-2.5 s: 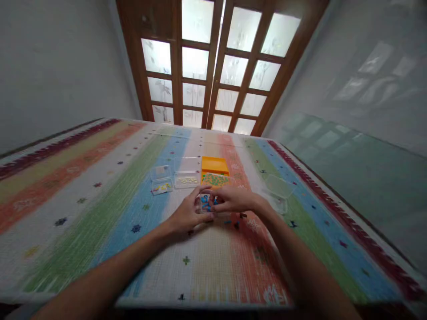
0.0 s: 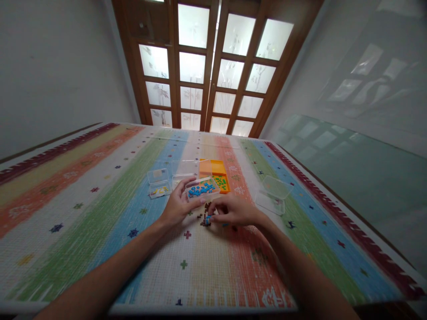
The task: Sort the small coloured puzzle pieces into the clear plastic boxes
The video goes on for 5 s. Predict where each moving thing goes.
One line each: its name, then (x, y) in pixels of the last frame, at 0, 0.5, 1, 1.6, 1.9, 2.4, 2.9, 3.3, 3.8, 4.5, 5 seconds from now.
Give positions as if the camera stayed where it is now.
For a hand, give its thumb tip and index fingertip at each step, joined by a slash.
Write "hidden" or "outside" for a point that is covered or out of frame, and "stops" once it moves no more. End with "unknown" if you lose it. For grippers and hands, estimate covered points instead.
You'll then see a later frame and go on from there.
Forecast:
clear plastic box of blue pieces: (202, 189) (205, 199) (205, 200) (202, 197) (199, 191) (199, 191) (200, 190) (199, 189) (201, 197) stops
left hand: (205, 200)/(197, 180) (212, 213)/(206, 188) (212, 216)/(207, 190) (210, 211)/(204, 187) (206, 202)/(196, 182) (205, 201)/(197, 181) (205, 201)/(196, 181) (205, 200)/(196, 180) (210, 210)/(203, 186) (209, 207)/(201, 184) (208, 205)/(199, 183)
right hand: (211, 220)/(210, 220) (212, 202)/(209, 202) (214, 207)/(209, 206) (206, 201)/(212, 199) (218, 220)/(218, 220) (218, 214)/(212, 214) (212, 213)/(210, 216) (212, 214)/(210, 217) (207, 201)/(204, 203) (217, 206)/(212, 208) (215, 219)/(209, 224)

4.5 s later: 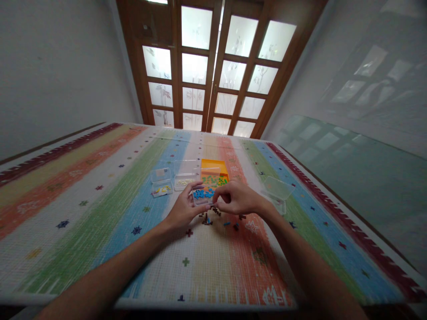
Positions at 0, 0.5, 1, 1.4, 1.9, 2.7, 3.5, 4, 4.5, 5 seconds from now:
clear plastic box of blue pieces: (204, 194) (204, 193) (204, 192) (203, 192) (207, 195) (208, 200) (210, 199) (210, 199) (211, 202) (210, 202)
left hand: (211, 206)/(203, 184) (210, 205)/(201, 183) (209, 204)/(201, 182) (209, 204)/(201, 182) (212, 208)/(205, 184) (214, 213)/(208, 189) (213, 210)/(207, 188) (213, 210)/(207, 187) (216, 218)/(210, 192) (215, 218)/(211, 192)
right hand: (218, 205)/(214, 208) (216, 219)/(210, 223) (219, 217)/(216, 221) (225, 219)/(220, 220) (225, 201)/(222, 203) (220, 200)/(217, 202) (229, 224)/(223, 226) (228, 223)/(225, 225) (219, 206)/(216, 209) (216, 207)/(212, 207)

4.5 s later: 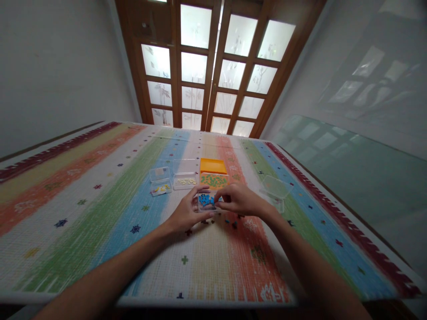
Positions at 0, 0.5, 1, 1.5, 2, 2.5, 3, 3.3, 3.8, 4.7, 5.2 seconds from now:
right hand: (218, 205)/(215, 208) (215, 205)/(211, 206) (218, 205)/(210, 207) (217, 207)/(209, 211) (218, 206)/(208, 207) (214, 202)/(207, 199) (236, 207)/(235, 210) (242, 226)/(236, 226) (230, 218)/(229, 222) (233, 222)/(226, 223) (230, 221)/(230, 221)

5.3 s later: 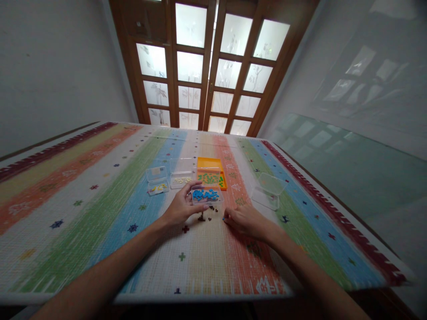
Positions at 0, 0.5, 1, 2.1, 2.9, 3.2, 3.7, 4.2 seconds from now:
clear plastic box of blue pieces: (206, 196) (207, 199) (206, 200) (209, 201) (210, 202) (209, 201) (210, 200) (213, 202)
left hand: (208, 208)/(202, 185) (210, 213)/(205, 188) (211, 216)/(207, 190) (211, 215)/(206, 189) (212, 216)/(207, 189) (211, 216)/(207, 190) (209, 216)/(207, 187) (212, 220)/(208, 182)
right hand: (227, 219)/(227, 219) (218, 201)/(218, 202) (212, 205)/(211, 207) (216, 228)/(210, 198) (218, 227)/(207, 193) (218, 227)/(206, 194) (244, 185)/(243, 198) (225, 218)/(234, 180)

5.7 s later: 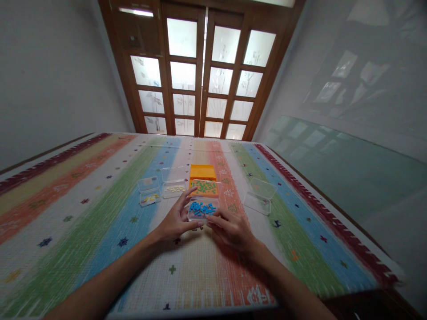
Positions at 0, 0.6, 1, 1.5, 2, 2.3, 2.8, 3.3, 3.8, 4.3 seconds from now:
clear plastic box of blue pieces: (203, 209) (224, 189) (234, 186) (231, 190) stops
clear plastic box with hinged lid: (258, 204) (258, 204) (258, 204) (258, 204) (258, 201) (263, 205) (263, 200) (197, 198) (193, 194) (195, 194)
left hand: (203, 224)/(197, 189) (195, 208)/(190, 189) (186, 202)/(187, 191) (184, 198)/(183, 191) (177, 193)/(180, 190) (180, 197)/(183, 197) (187, 205)/(191, 200) (197, 213)/(189, 185) (194, 208)/(181, 180) (195, 207)/(182, 178)
right hand: (211, 225)/(205, 222) (231, 201)/(228, 205) (239, 194)/(237, 198) (235, 199)/(235, 203) (259, 206)/(258, 204) (268, 216)/(269, 220) (271, 208)/(270, 212) (214, 206)/(209, 211) (231, 215)/(227, 211) (232, 219)/(227, 222)

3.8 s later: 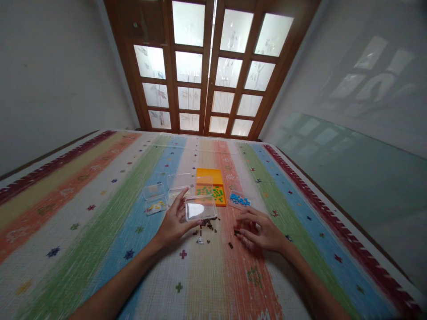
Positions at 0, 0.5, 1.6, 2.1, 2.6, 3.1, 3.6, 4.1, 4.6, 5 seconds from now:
clear plastic box with hinged lid: (201, 209) (206, 210) (211, 216) (212, 216) (202, 205) stops
dark brown puzzle piece: (237, 232) (236, 233) (214, 211) (215, 205) (206, 195) stops
left hand: (201, 222)/(188, 189) (202, 220)/(189, 187) (210, 225)/(198, 189) (209, 225)/(197, 188) (200, 213)/(186, 183) stops
right hand: (240, 230)/(236, 225) (240, 232)/(235, 235) (218, 212)/(213, 212) (221, 204)/(219, 203) (220, 220)/(217, 218) (223, 223)/(220, 225) (224, 224)/(217, 219) (222, 225)/(216, 221) (219, 228)/(215, 226) (219, 227)/(215, 225)

